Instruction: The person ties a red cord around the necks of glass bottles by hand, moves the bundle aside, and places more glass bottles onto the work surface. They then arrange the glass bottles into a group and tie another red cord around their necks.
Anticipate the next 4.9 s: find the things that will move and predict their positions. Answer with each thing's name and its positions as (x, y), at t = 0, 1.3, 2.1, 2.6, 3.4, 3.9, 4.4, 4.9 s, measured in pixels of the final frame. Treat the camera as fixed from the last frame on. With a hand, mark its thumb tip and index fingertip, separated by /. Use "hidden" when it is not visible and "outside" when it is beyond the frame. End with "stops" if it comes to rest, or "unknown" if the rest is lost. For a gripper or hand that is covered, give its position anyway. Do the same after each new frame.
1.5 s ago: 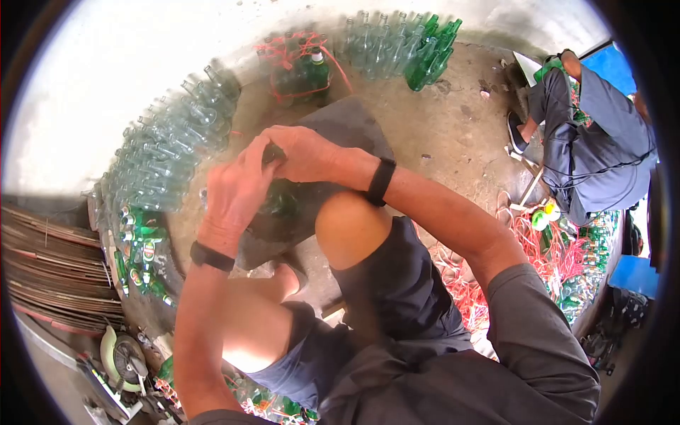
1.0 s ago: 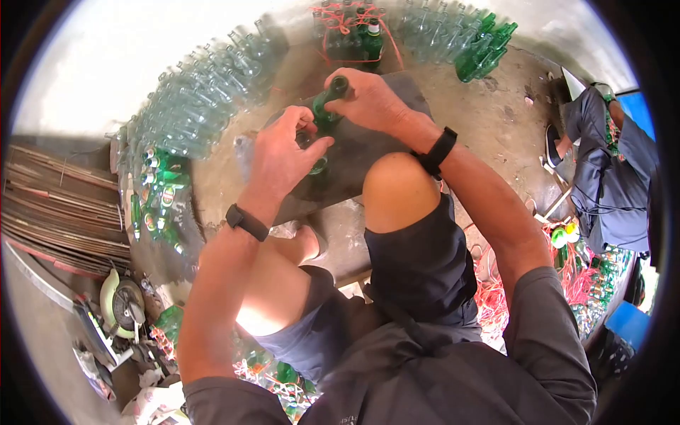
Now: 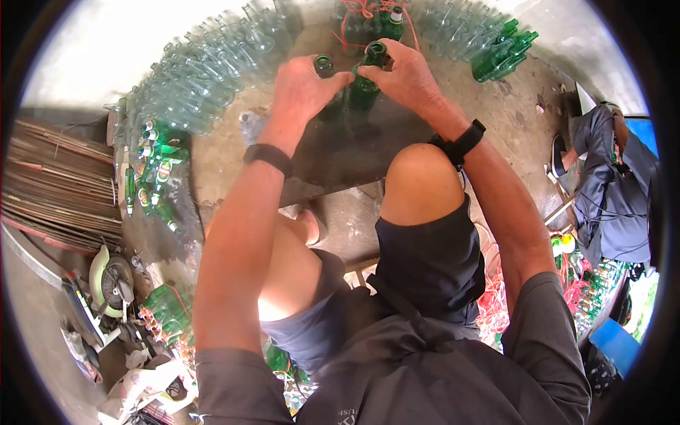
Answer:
green glass bottle: (331, 89) (335, 73) (331, 83) stops
green bottle with white neck label: hidden hidden hidden hidden (159, 167) (156, 167) (177, 171) (246, 110)
left hand: (350, 79)/(330, 71) (341, 95)/(318, 61) (174, 154)/(170, 151) (144, 159)/(131, 154) (147, 150)/(139, 146) (150, 166)/(145, 166) (146, 171)/(142, 167) (214, 94)/(209, 86)
right hand: (363, 68)/(373, 54) (372, 86)/(372, 59) (402, 153)/(390, 135) (423, 139)/(419, 128) (431, 133)/(432, 128) (430, 137)/(428, 129) (427, 146)/(426, 131) (433, 149)/(438, 138)

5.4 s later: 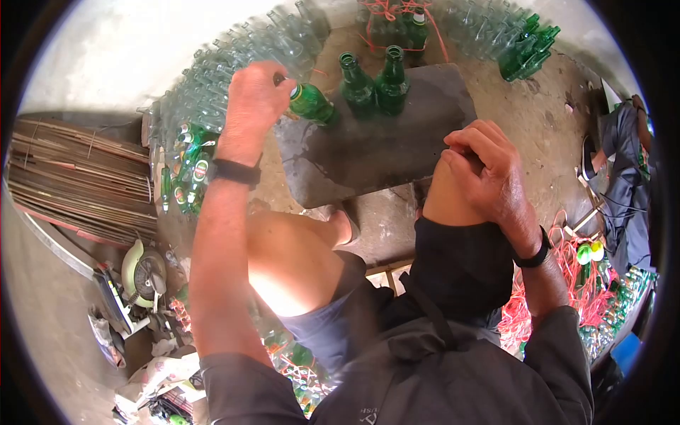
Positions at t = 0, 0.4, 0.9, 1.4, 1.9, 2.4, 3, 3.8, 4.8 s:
green bottle with white neck label: (309, 103) (319, 102) (324, 104) (329, 106) (330, 105) (320, 100) (316, 94) stops
clear glass bottle: hidden hidden hidden hidden hidden hidden hidden (222, 133) (294, 168)
left hand: (292, 81)/(284, 72) (302, 79)/(294, 72) (311, 78)/(302, 69) (319, 78)/(309, 70) (319, 77)/(308, 68) (311, 95)/(294, 67) (219, 138)/(211, 130) (207, 130)/(202, 129) (259, 164)/(257, 143)

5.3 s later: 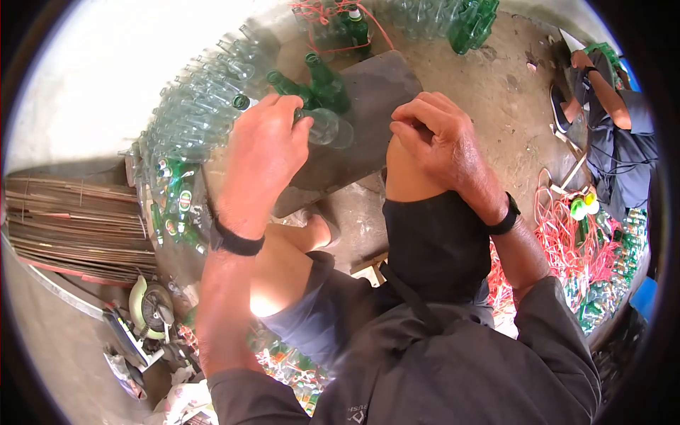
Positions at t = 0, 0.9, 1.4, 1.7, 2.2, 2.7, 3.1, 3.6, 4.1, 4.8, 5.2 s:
clear glass bottle: (325, 127) (343, 117) (344, 117) (347, 117) (344, 105) (338, 111) stops
clear glass bottle: hidden hidden hidden hidden hidden hidden hidden (245, 93) (224, 102) (237, 168) (294, 145)
left hand: (303, 119)/(299, 105) (329, 100)/(325, 85) (330, 98)/(326, 83) (336, 99)/(333, 83) (337, 105)/(329, 74) (229, 105)/(227, 94) (219, 97)/(214, 86) (234, 85)/(227, 77) (205, 98)/(198, 94) (201, 162)/(192, 150) (269, 138)/(259, 124)
right hand: (403, 126)/(408, 123) (404, 128)/(406, 123) (404, 126)/(406, 124) (401, 126)/(403, 123) (397, 126)/(398, 121) (399, 125)/(398, 118) (405, 123)/(398, 115) (405, 120)/(400, 111) (404, 127)/(401, 114) (407, 124)/(408, 118) (409, 122)/(410, 116)

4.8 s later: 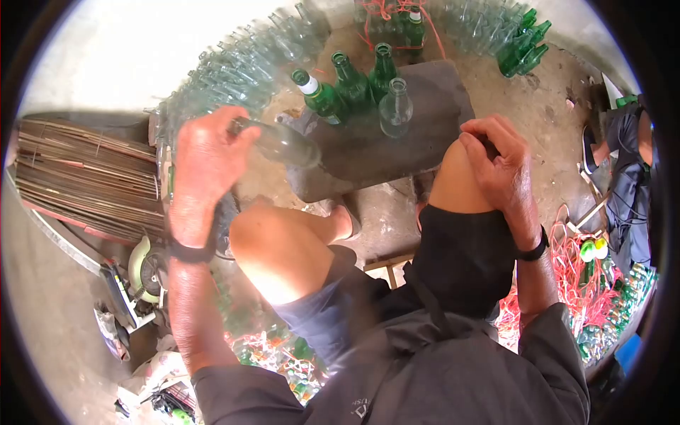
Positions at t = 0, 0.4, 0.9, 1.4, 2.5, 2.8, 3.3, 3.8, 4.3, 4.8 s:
clear glass bottle: (282, 143) (347, 133) (365, 120) (365, 116) (358, 112) stops
clear glass bottle: hidden hidden hidden hidden hidden (295, 56) (280, 70) (250, 111) (305, 135) (331, 130)
left hand: (249, 129)/(241, 115) (329, 120)/(322, 104) (353, 106)/(346, 91) (358, 105)/(352, 85) (279, 47)/(274, 34) (286, 44)/(279, 37) (261, 55)/(252, 54) (224, 99)/(215, 93) (277, 121)/(267, 110) (316, 120)/(307, 108)

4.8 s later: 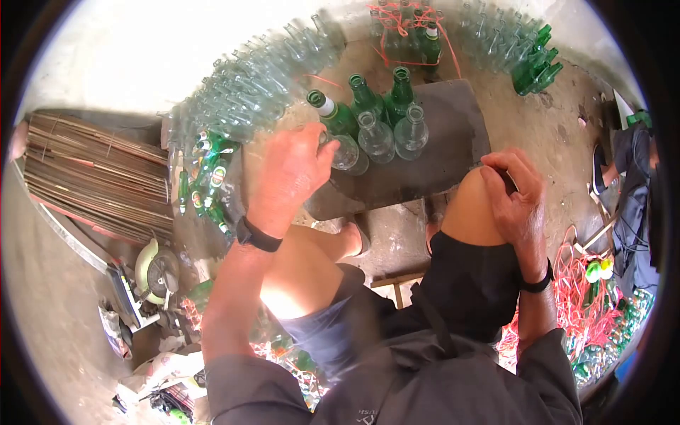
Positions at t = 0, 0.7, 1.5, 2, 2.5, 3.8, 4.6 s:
clear glass bottle: hidden hidden hidden hidden (319, 53) (263, 131) (338, 200)
left hand: (332, 144)/(322, 132) (335, 146)/(325, 131) (269, 97)/(266, 90) (302, 42)/(300, 26) (310, 41)/(309, 33) (223, 124)/(216, 117) (299, 203)/(296, 186)
right hand: (491, 169)/(492, 163) (490, 169)/(490, 163) (496, 167)/(493, 159) (500, 160)/(495, 149) (490, 145)/(486, 137) (498, 165)/(497, 158) (505, 164)/(504, 160)

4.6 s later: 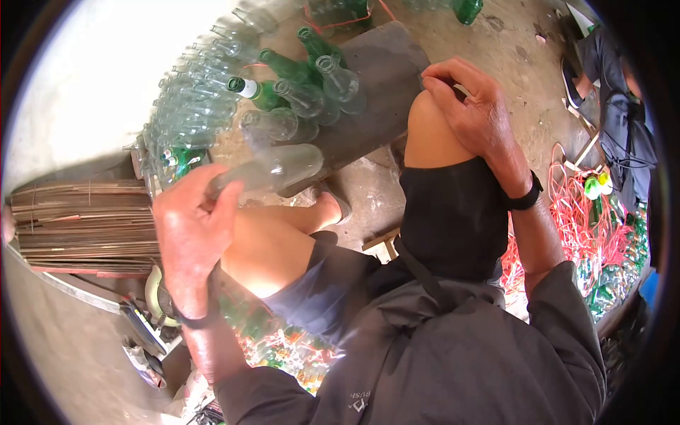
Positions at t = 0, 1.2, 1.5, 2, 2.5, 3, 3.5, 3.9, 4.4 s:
clear glass bottle: (274, 170) (359, 120) (361, 118) (353, 115) stops
clear glass bottle: hidden hidden hidden (249, 17) (249, 17) (249, 17) (252, 19) (254, 27) (224, 49)
left hand: (229, 182)/(222, 168) (353, 120)/(343, 106) (354, 113)/(344, 101) (343, 122)/(329, 90) (194, 57)/(191, 53) (226, 27)/(222, 12) (233, 21)/(237, 7) (239, 27)/(237, 24) (201, 53)/(197, 46)
right hand: (433, 81)/(432, 78) (442, 82)/(442, 78) (442, 82)/(441, 78) (443, 81)/(441, 77) (444, 78)/(439, 75) (452, 76)/(444, 69) (438, 67)/(434, 61) (438, 63)/(433, 58) (446, 73)/(439, 68)

